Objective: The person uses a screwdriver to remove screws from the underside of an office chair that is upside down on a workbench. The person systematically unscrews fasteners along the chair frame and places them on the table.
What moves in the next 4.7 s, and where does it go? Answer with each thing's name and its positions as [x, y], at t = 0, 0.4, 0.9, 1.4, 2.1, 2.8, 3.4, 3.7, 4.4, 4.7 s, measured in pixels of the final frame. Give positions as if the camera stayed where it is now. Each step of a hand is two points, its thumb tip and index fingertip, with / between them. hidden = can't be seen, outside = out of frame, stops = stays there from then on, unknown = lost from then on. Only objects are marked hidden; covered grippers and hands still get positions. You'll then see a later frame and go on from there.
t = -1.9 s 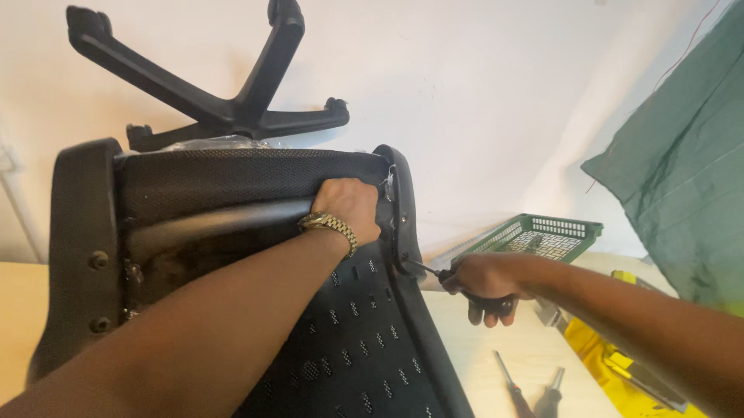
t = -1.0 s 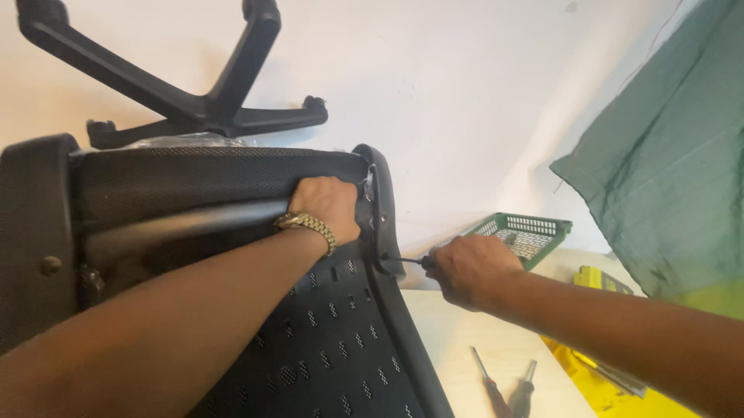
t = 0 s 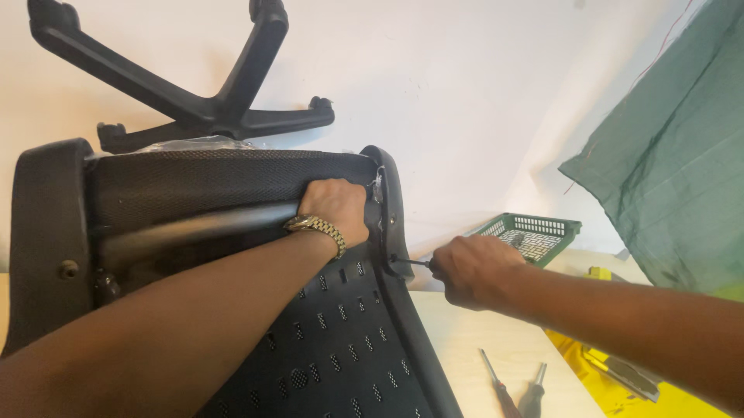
black-handled screwdriver: [434, 266] [444, 265] [435, 264] [445, 283] [437, 261] [437, 247] [438, 251] [442, 261] [442, 265] [438, 253]
right hand: [442, 276]/[451, 276] [445, 267]/[427, 260] [459, 277]/[430, 257] [455, 286]/[453, 288] [441, 266]/[457, 274] [444, 229]/[450, 235] [442, 258]/[446, 254] [448, 257]/[444, 272] [447, 263]/[451, 282] [455, 268]/[459, 268]

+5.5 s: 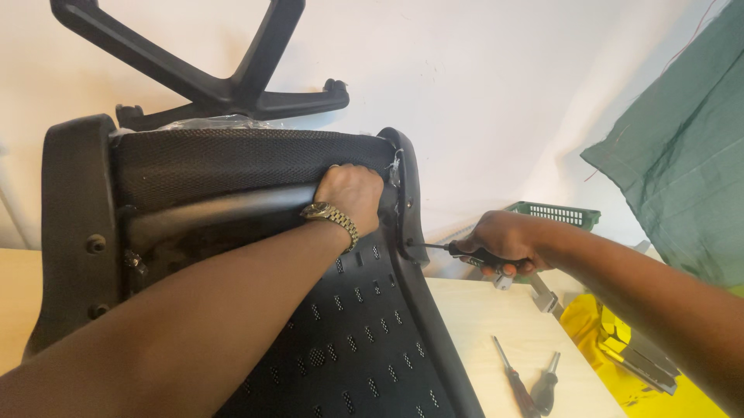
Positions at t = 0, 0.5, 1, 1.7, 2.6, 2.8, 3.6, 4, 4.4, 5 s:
right hand: [457, 243]/[469, 266] [459, 241]/[464, 265] [466, 250]/[466, 274] [444, 244]/[470, 257] [451, 251]/[454, 268] [459, 263]/[467, 263] [462, 252]/[454, 243] [471, 243]/[464, 254] [468, 261]/[462, 259] [460, 255]/[462, 263]

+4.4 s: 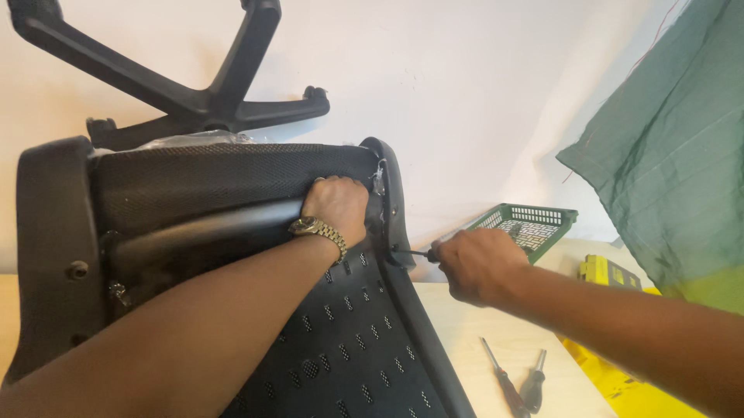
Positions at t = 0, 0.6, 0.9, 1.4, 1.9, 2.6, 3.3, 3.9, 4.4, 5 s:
right hand: [451, 265]/[445, 263] [443, 259]/[445, 267] [443, 254]/[448, 257] [442, 251]/[443, 260] [440, 260]/[435, 253] [448, 246]/[439, 256] [441, 264]/[435, 249] [447, 255]/[460, 254] [455, 253]/[445, 253] [452, 247]/[445, 255]

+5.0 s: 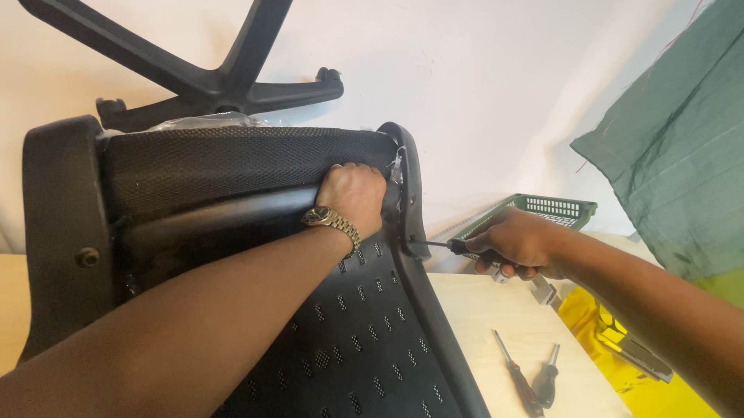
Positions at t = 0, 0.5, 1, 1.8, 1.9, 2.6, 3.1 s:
black-handled screwdriver: [458, 246] [459, 244] [458, 245] [454, 234] [455, 231] [453, 233] [460, 240]
right hand: [471, 244]/[462, 251] [469, 244]/[464, 250] [468, 244]/[461, 249] [477, 244]/[464, 235] [467, 237]/[454, 227] [466, 238]/[455, 236] [469, 237]/[457, 235]

